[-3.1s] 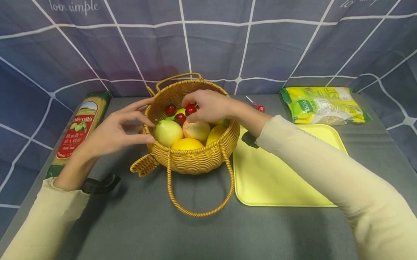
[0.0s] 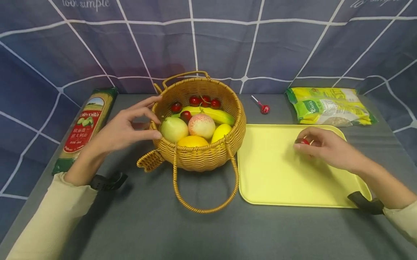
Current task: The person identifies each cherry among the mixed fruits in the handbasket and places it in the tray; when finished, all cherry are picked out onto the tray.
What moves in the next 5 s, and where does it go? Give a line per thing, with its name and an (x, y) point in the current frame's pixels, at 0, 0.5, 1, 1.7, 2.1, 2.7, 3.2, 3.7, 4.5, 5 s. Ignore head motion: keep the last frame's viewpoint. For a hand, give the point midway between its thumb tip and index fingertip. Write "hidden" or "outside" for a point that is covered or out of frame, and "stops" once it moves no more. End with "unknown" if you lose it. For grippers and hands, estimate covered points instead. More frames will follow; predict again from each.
red cherry: (304, 143) (314, 150) (313, 154) (315, 157) stops
red cherry: (216, 103) (216, 103) (216, 103) (216, 103) (216, 103) (216, 103) hidden hidden hidden (201, 105)
right hand: (296, 145) (307, 154) (308, 156) (306, 144) (269, 115) (199, 102) (191, 105) (192, 112) stops

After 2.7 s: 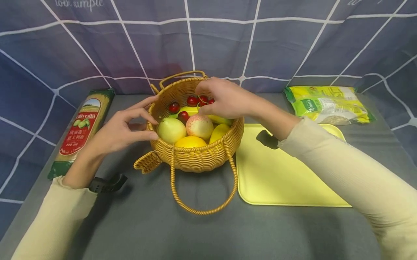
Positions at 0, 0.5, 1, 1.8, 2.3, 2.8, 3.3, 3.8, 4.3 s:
red cherry: (212, 103) hidden hidden hidden (198, 105) (195, 106) (205, 107) (246, 111) (296, 132)
right hand: (196, 103) (189, 106) (189, 112) (191, 113) (192, 113) (186, 111) (196, 111) (238, 115) (294, 135)

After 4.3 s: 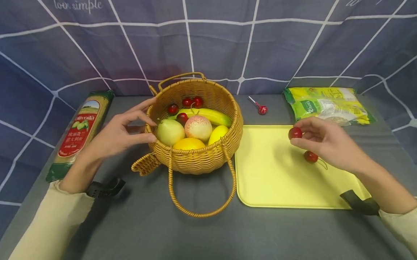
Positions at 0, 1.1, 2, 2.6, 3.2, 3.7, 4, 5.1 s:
red cherry: (295, 134) (302, 150) (300, 152) hidden hidden hidden hidden hidden
right hand: (293, 137) (299, 153) (290, 128) (198, 112) (176, 123) (172, 128) (173, 128) (170, 127)

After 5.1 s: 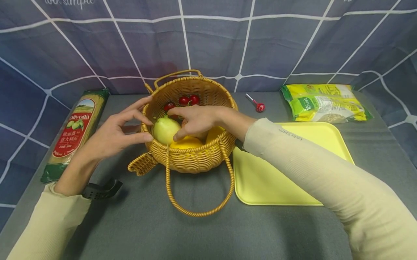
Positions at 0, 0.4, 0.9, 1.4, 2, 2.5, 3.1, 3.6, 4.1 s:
red cherry: hidden (177, 116) (178, 115) (178, 115) (177, 113) (177, 110) (179, 114) (178, 110) (176, 106)
right hand: (167, 125) (169, 123) (167, 118) (166, 119) (163, 124) (168, 116) (172, 115) (171, 122) (170, 109)

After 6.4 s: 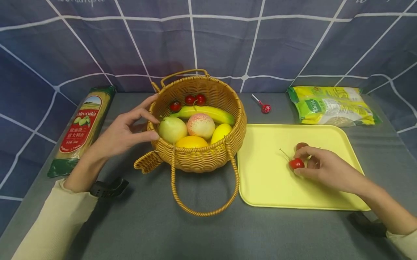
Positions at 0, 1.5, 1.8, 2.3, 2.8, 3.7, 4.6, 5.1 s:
red cherry: (200, 99) (200, 99) (200, 99) (200, 101) (198, 101) (197, 103) (200, 100) (250, 103)
right hand: (295, 168) (228, 106) (198, 103) (194, 103) (191, 104) (193, 108) (193, 105) (246, 106)

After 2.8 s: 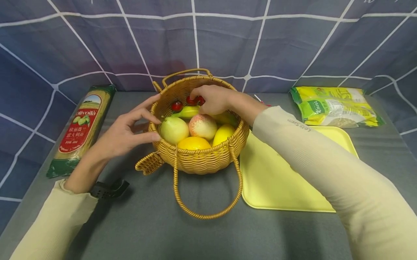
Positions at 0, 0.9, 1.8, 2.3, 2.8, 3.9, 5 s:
red cherry: (200, 101) (200, 103) (203, 101) (255, 105) (294, 141) (281, 149) (281, 149)
right hand: (193, 105) (195, 108) (196, 106) (251, 107) (292, 142) (295, 145) (196, 100)

